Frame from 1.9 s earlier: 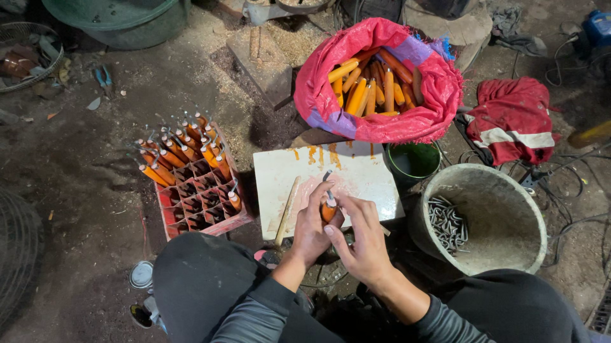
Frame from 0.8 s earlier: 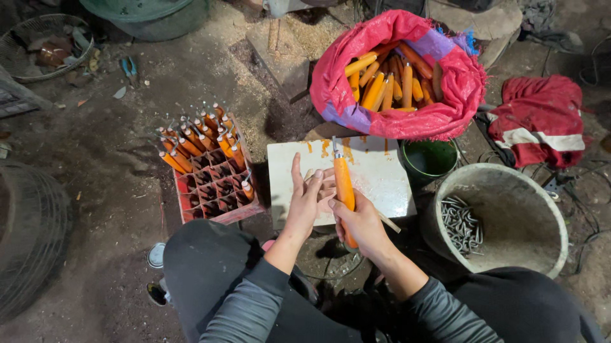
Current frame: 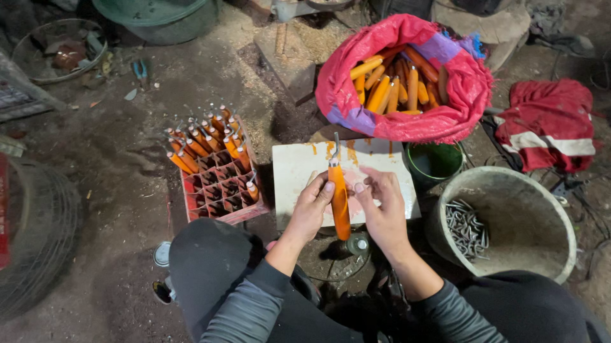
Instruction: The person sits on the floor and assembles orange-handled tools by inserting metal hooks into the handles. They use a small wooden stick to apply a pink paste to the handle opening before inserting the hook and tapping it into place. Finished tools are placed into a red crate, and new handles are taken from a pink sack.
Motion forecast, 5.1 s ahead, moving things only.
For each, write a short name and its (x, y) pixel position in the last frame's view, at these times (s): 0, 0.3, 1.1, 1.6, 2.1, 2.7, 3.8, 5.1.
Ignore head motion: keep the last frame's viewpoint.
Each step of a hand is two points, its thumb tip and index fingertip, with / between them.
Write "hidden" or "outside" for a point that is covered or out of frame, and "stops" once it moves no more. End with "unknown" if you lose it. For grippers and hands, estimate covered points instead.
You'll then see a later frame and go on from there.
orange-handled hook tool: (339, 198) (349, 202) (340, 196) (214, 159) (198, 140) (217, 146) hidden hidden
small wooden applicator stick: hidden hidden hidden (354, 207) (362, 201) (369, 205) (363, 194) hidden
left hand: (332, 185)/(343, 179) (348, 194)/(352, 180) (341, 186)/(340, 175) (221, 162)/(210, 148) (201, 139)/(187, 131) (221, 147)/(208, 140) (216, 150)/(204, 147) (379, 87)/(372, 78)
right hand: (356, 190)/(358, 174) (359, 191)/(355, 169) (355, 200)/(356, 191) (371, 196)/(371, 212) (379, 218)/(384, 221) (374, 226)/(379, 227) (370, 213)/(379, 213) (376, 189)/(387, 176)

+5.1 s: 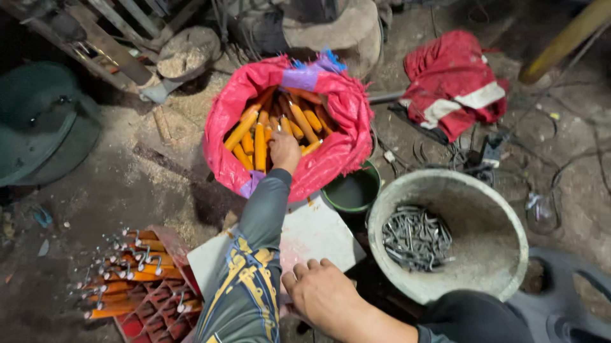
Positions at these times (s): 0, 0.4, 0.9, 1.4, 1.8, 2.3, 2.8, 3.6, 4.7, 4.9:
orange wooden handle: hidden hidden hidden hidden hidden hidden hidden hidden (297, 135) (313, 161)
brownish-orange wooden handle: hidden hidden hidden hidden hidden hidden hidden hidden (279, 147) (285, 164)
left hand: (288, 136)/(277, 130) (299, 139)/(293, 140) (295, 131)/(284, 117) (311, 134)/(312, 132) (304, 140)/(296, 134) (302, 141)/(277, 132) (305, 136)/(272, 126) (292, 135)/(286, 122) (295, 159)/(280, 122) (291, 169)/(288, 134)
right hand: (288, 310)/(297, 284) (275, 323)/(288, 293) (282, 326)/(295, 297) (296, 313)/(300, 298) (300, 311)/(304, 298) (306, 309)/(315, 300) (305, 313)/(312, 300) (293, 312)/(299, 304) (308, 178)/(324, 149) (309, 166)/(312, 148)

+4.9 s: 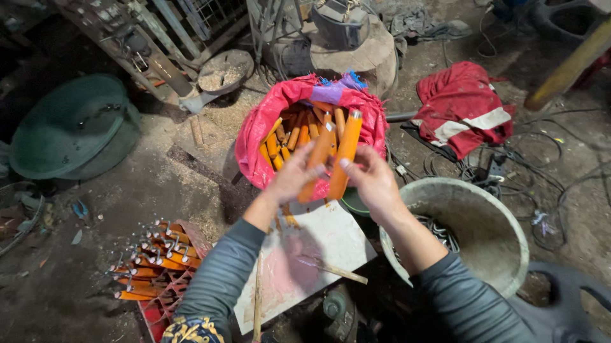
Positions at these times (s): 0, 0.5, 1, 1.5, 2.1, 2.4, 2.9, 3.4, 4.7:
orange wooden handle: (345, 157) (365, 178) (344, 250) (330, 289) (287, 297) (283, 281) (268, 275) (261, 277) (276, 274)
bent metal hook: hidden hidden hidden hidden hidden hidden (438, 227) hidden (326, 266)
left hand: (322, 167)/(319, 139) (303, 161)/(297, 145) (313, 212)/(346, 207) (305, 254)/(318, 276) (303, 293)/(285, 267) (291, 290)/(275, 265) (274, 286)/(263, 267) (261, 289)/(253, 278) (275, 289)/(269, 269)
right hand: (343, 160)/(343, 147) (378, 161)/(356, 182) (351, 225)/(334, 255) (340, 259)/(328, 287) (404, 219)/(398, 209) (436, 227)/(444, 228) (427, 231)/(439, 243) (351, 292)/(355, 289) (342, 269)/(347, 267)

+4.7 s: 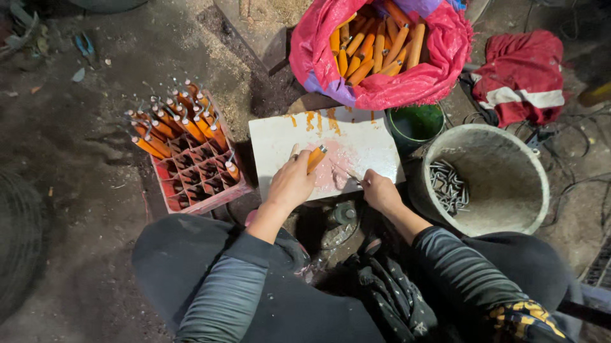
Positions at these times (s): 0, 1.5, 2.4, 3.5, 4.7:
orange wooden handle: (314, 159) (307, 153) (315, 159) (326, 179) (319, 156)
bent metal hook: (347, 174) (351, 162) (360, 151) (352, 177) (352, 149)
left hand: (311, 171)/(308, 153) (309, 163)/(306, 141) (315, 171)/(316, 148) (322, 189)/(328, 175) (324, 167)/(323, 147)
right hand: (362, 181)/(367, 181) (358, 171)/(364, 176) (369, 168)/(376, 172) (360, 190)/(355, 180) (366, 164)/(361, 179)

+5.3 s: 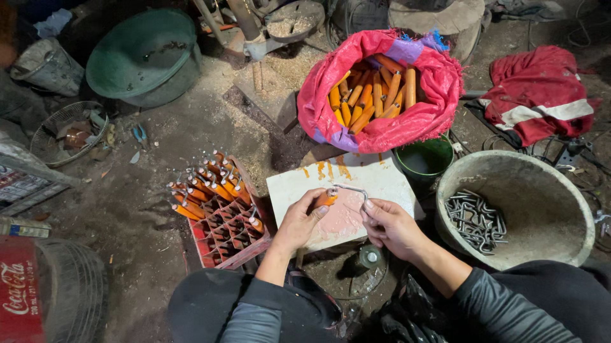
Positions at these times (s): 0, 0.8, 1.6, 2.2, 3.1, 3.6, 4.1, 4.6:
orange wooden handle: (326, 199) (322, 197) (330, 223) (293, 221) (296, 201) (314, 196) (317, 195) (324, 214)
bent metal hook: (352, 189) (353, 191) (350, 221) (358, 211) (354, 217) (344, 189) (346, 191) (355, 204)
left hand: (329, 209)/(325, 192) (327, 206)/(325, 190) (329, 229)/(335, 217) (291, 224)/(287, 224) (297, 211)/(292, 196) (318, 205)/(313, 188) (323, 203)/(316, 185) (323, 224)/(328, 204)
right hand: (367, 205)/(371, 220) (367, 208)/(364, 222) (354, 233)/(363, 231) (366, 220)/(374, 225) (349, 226)/(353, 236) (360, 202)/(366, 219) (361, 204)/(368, 221) (370, 216)/(383, 216)

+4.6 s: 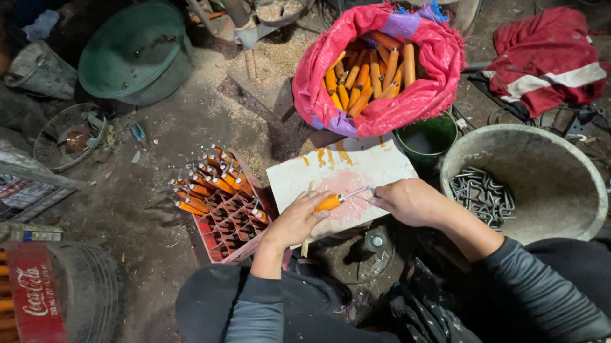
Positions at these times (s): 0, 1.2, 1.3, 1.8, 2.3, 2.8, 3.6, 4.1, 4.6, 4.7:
orange wooden handle: (327, 203) (332, 219) (325, 225) (323, 231) (321, 238) (324, 233) (343, 205) (342, 209) (334, 219) (334, 219)
bent metal hook: (357, 191) (355, 211) (353, 210) (354, 213) (358, 208) (357, 210) (327, 161) (316, 161) (306, 169) (306, 168)
left hand: (326, 214)/(330, 193) (333, 224)/(339, 211) (329, 224)/(338, 217) (327, 218)/(340, 215) (333, 223)/(341, 223) (330, 218)/(344, 220) (330, 188)/(332, 183) (335, 195)/(312, 158) (337, 194)/(324, 175) (338, 193)/(323, 176)
right hand: (373, 203)/(387, 202) (360, 220)/(372, 215) (359, 222)/(371, 216) (363, 225)/(371, 218) (372, 218)/(380, 212) (368, 221)/(378, 215) (354, 191)/(353, 175) (337, 214)/(337, 209) (331, 221)/(323, 208) (333, 220)/(324, 212)

